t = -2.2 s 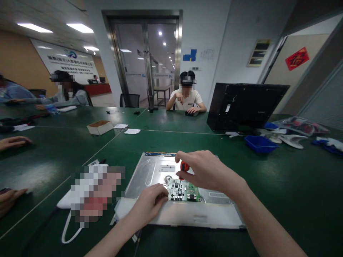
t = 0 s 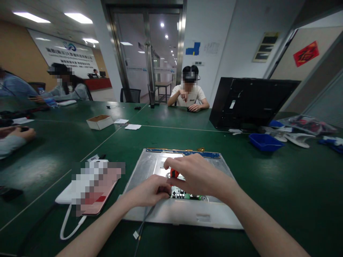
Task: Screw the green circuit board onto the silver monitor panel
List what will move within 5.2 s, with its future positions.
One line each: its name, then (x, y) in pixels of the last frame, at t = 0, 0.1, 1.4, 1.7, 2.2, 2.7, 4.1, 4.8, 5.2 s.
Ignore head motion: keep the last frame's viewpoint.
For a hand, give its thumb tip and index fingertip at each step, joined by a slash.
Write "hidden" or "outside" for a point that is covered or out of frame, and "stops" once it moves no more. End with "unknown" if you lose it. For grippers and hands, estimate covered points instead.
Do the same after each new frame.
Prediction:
right hand: (171, 181)/(168, 171) (171, 181)/(168, 171) (173, 178)/(172, 174) (173, 179)/(172, 173) (171, 179)/(172, 173) (170, 179)/(171, 172) (177, 184)/(174, 178) stops

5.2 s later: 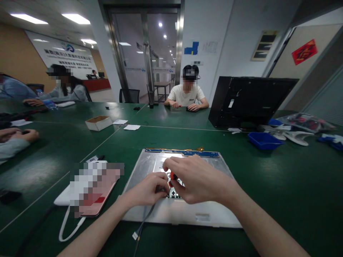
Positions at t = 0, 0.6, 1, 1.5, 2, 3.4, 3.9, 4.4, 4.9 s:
right hand: (175, 184)/(171, 177) (175, 183)/(171, 177) (172, 180)/(172, 177) (170, 180)/(171, 175) (170, 178)/(172, 174) (170, 179)/(171, 176) (169, 179)/(170, 174) (168, 179)/(171, 175) (171, 178)/(170, 173)

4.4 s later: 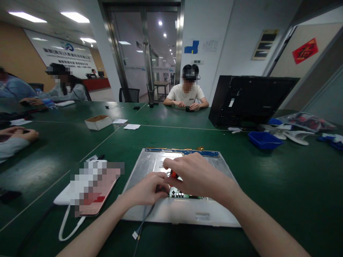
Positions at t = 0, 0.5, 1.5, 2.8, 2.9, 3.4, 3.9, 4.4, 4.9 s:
right hand: (168, 179)/(171, 174) (171, 177)/(170, 172) (174, 179)/(172, 174) (175, 179)/(173, 175) (175, 179)/(173, 175) (173, 178)/(173, 174) (174, 181)/(172, 176) (174, 183)/(171, 176) (174, 185)/(172, 178)

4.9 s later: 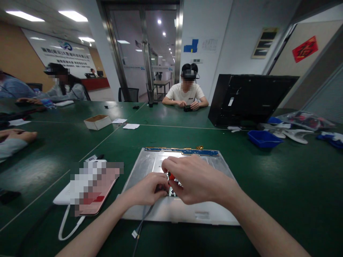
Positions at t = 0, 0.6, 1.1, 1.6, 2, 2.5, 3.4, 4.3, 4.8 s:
right hand: (173, 184)/(171, 178) (173, 186)/(170, 178) (172, 183)/(169, 175) (169, 179)/(171, 175) (170, 180)/(169, 175) (172, 185)/(168, 177) (165, 179)/(171, 174) (170, 185)/(167, 176) (171, 185)/(169, 178)

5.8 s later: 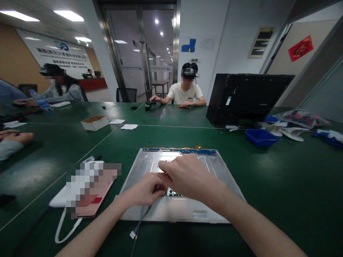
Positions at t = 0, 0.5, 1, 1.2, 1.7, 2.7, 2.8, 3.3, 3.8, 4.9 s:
right hand: (160, 175)/(167, 174) (167, 182)/(164, 176) (163, 179)/(164, 174) (169, 179)/(168, 174) (163, 174)/(167, 173) (170, 176)/(167, 170) (167, 177)/(168, 169) (168, 178)/(164, 172) (163, 174)/(165, 170) (162, 181)/(169, 175)

